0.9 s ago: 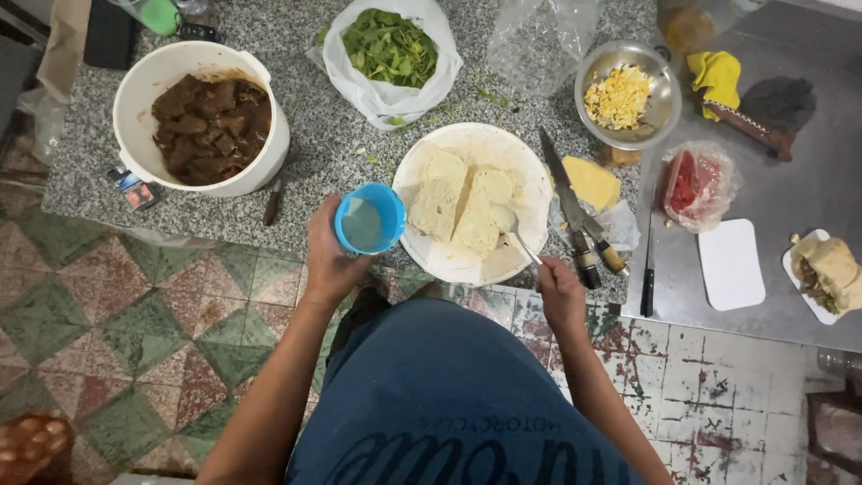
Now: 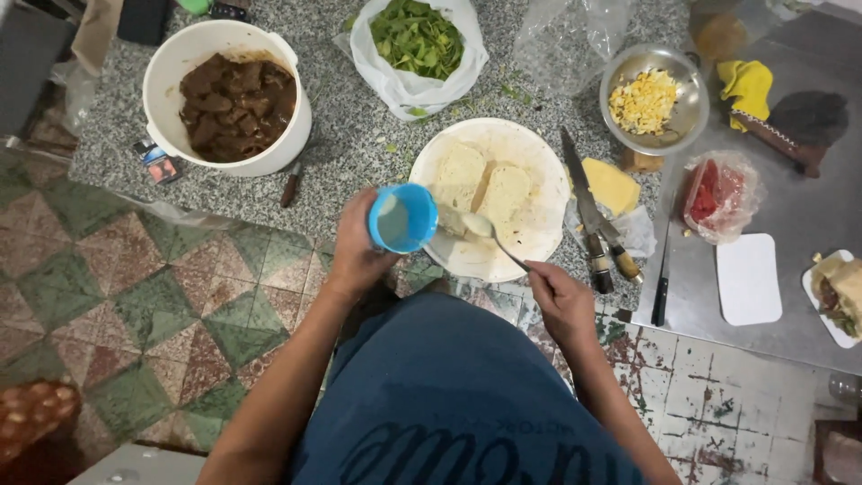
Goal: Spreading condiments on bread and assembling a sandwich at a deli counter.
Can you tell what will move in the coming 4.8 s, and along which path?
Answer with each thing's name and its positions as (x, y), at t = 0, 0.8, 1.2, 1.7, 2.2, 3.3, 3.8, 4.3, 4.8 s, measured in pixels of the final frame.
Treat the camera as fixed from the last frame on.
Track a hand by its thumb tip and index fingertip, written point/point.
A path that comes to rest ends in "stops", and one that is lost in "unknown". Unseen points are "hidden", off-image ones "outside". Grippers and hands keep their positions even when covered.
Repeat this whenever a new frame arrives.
blue plastic cup: (403, 218) (430, 224) (418, 220) (401, 221) (402, 220) (396, 222) (401, 218) (384, 216) (386, 211)
metal spoon: (496, 241) (431, 244) (459, 236) (502, 248) (504, 246) (532, 235) (549, 200) (545, 192) (552, 190)
left hand: (409, 249)/(375, 195) (433, 256)/(406, 194) (427, 253)/(396, 194) (406, 248)/(375, 195) (409, 247)/(376, 195) (402, 250)/(371, 197) (407, 248)/(375, 191) (391, 246)/(357, 191) (391, 243)/(358, 187)
right hand: (536, 274)/(527, 261) (452, 242)/(448, 241) (508, 245)/(499, 240) (533, 267)/(528, 256) (534, 275)/(526, 269) (566, 259)/(556, 285) (582, 229)/(571, 223) (572, 227)/(567, 218) (575, 230)/(574, 218)

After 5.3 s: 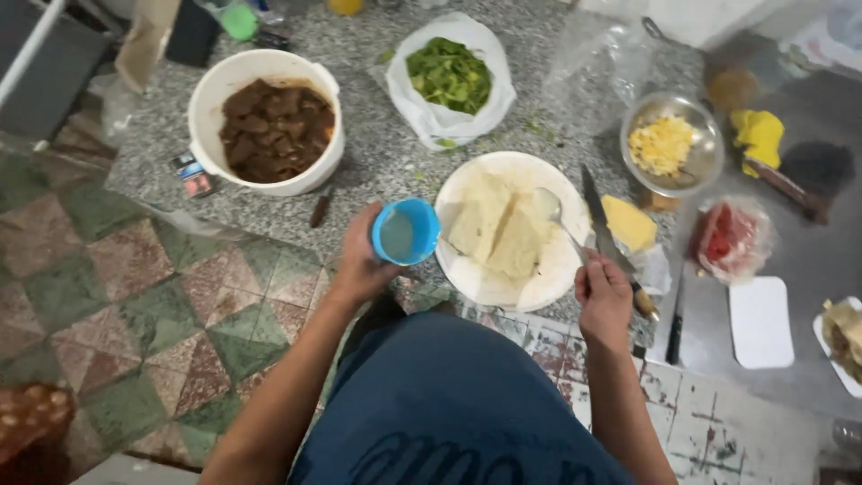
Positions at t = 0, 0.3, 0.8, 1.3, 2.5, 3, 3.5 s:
blue plastic cup: (405, 232) (388, 198) (382, 139) (380, 114) (372, 112) stops
metal spoon: (560, 225) (430, 212) (385, 152) (383, 130) hidden hidden hidden
left hand: (410, 263)/(379, 209) (395, 234)/(363, 186) (397, 166)/(357, 132) (382, 145)/(353, 120) (323, 337)/(315, 335) (362, 312)/(382, 294) (373, 356)/(365, 342)
right hand: (596, 263)/(588, 254) (478, 232)/(468, 221) (396, 180)/(408, 154) (496, 323)/(494, 316) (541, 482)/(539, 471) unknown

